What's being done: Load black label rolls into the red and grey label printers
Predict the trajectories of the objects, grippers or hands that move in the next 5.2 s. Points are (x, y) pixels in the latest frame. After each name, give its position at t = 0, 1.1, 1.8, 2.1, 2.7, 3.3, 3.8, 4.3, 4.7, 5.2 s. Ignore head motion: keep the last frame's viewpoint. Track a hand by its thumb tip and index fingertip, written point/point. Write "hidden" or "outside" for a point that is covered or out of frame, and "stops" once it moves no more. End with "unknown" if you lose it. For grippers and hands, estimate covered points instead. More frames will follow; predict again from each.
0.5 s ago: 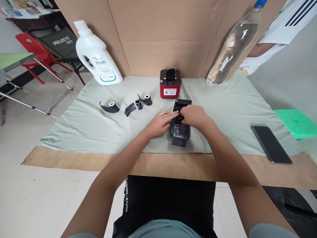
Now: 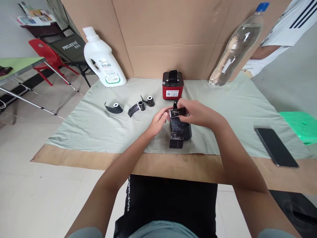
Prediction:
black label roll with white core: (178, 113) (166, 107) (165, 113) (165, 114) (167, 114) (164, 114) (160, 113) (120, 87) (131, 100) (130, 100)
left hand: (168, 111)/(174, 110) (163, 109)/(164, 105) (169, 123)/(167, 106) (169, 123)/(167, 106) (168, 121)/(168, 108) (168, 120)/(166, 106) (165, 114)/(166, 107) (125, 89)/(119, 86) (135, 103)/(127, 100) (123, 111)/(119, 106)
right hand: (182, 118)/(182, 113) (167, 111)/(166, 105) (168, 111)/(165, 109) (172, 109)/(169, 108) (172, 108)/(170, 106) (167, 112)/(166, 110) (164, 115)/(163, 110) (144, 159)/(141, 158) (145, 157)/(142, 155) (145, 158)/(141, 154)

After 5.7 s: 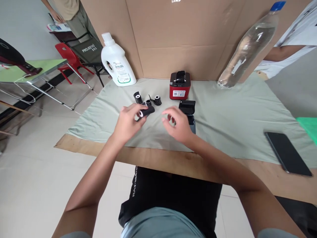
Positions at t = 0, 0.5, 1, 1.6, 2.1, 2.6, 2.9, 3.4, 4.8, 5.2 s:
grey label printer: (188, 119) (188, 119) (188, 119) (188, 119) (188, 119) (187, 126) (187, 126) (187, 126) (186, 127) (184, 125)
black label roll with white core: (145, 112) (174, 116) (183, 114) (190, 118) (189, 119) (187, 121) (187, 121) hidden hidden hidden
left hand: (144, 117)/(148, 110) (172, 125)/(172, 118) (182, 117)/(182, 110) (186, 119)/(188, 115) (186, 121)/(186, 118) (173, 112)/(176, 112) (185, 142)/(187, 127) (184, 129)/(186, 128) (180, 121)/(180, 114) (173, 124)/(178, 115)
right hand: (163, 120)/(161, 118) (170, 120)/(170, 108) (182, 106)/(180, 99) (221, 77)/(222, 78) (200, 93)/(201, 91) (192, 114)/(191, 104) (194, 113)/(192, 109) (191, 122)/(189, 113) (191, 120)/(192, 111) (175, 133)/(194, 120)

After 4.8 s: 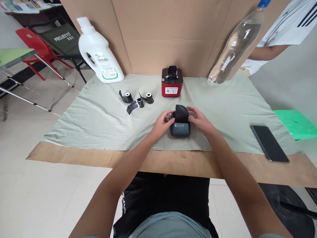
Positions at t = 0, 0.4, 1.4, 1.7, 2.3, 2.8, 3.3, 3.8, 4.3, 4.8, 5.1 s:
grey label printer: (180, 126) (179, 124) (194, 81) (196, 85) stops
red label printer: (172, 83) (172, 83) (172, 83) (172, 82) (175, 89) (177, 116) (177, 119) (176, 115) stops
left hand: (174, 119)/(174, 112) (167, 122)/(171, 113) (184, 141)/(190, 133) (164, 90)/(162, 83) (166, 105)/(167, 83) (167, 132)/(164, 112) (161, 130)/(158, 111) (163, 115)/(158, 103) (165, 116)/(160, 103) (168, 113)/(175, 109) (178, 111)/(181, 108)
right hand: (185, 118)/(186, 108) (170, 132)/(188, 118) (188, 88)/(205, 78) unknown

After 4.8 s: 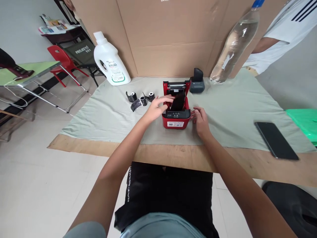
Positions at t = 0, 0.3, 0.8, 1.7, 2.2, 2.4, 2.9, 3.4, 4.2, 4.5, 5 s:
black label roll with white core: (177, 104) (175, 106) (173, 105) (144, 99) (135, 98) (124, 98) (114, 103) (117, 107) (112, 106) (116, 106) (116, 106)
left hand: (167, 108)/(173, 104) (177, 106)/(180, 104) (173, 106)/(175, 104) (147, 100)/(147, 100) (138, 96)/(137, 97) (124, 94)/(126, 96) (120, 105)/(115, 104) (124, 108)/(119, 108) (129, 102)/(127, 99) (128, 97)/(129, 96) (154, 98)/(153, 96)

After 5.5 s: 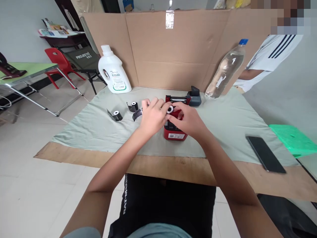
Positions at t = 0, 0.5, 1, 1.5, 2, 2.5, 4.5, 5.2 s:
black label roll with white core: (169, 110) (178, 107) (179, 103) (180, 103) (178, 115) (176, 123) (175, 120) (179, 118)
left hand: (163, 111)/(170, 105) (169, 97)/(167, 99) (179, 101)/(167, 108) (178, 108)/(180, 102) (174, 112)/(174, 111) (176, 130)/(178, 125) (164, 116)/(166, 119) (174, 126)/(175, 122)
right hand: (170, 117)/(170, 112) (180, 111)/(178, 108) (182, 100)/(178, 101) (182, 96)/(180, 103) (181, 117)/(177, 115) (177, 120)/(178, 121) (175, 119)/(175, 125) (181, 109)/(180, 118)

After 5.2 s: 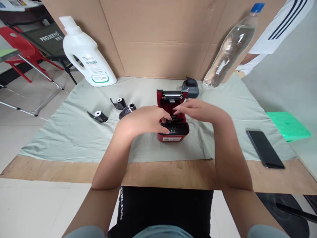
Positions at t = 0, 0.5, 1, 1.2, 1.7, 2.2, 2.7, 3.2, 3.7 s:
left hand: (168, 131)/(170, 123) (168, 128)/(168, 133) (166, 118)/(161, 126) (166, 113)/(161, 120) (164, 111)/(159, 116) (166, 114)/(162, 118) (166, 115)/(159, 115) (161, 126)/(158, 123) (163, 125)/(161, 123)
right hand: (177, 107)/(176, 117) (185, 95)/(180, 92) (182, 113)/(178, 113) (181, 116)/(173, 105) (177, 113)/(171, 103) (176, 114)/(173, 101) (175, 115)/(175, 99) (180, 120)/(175, 101) (183, 123)/(174, 107)

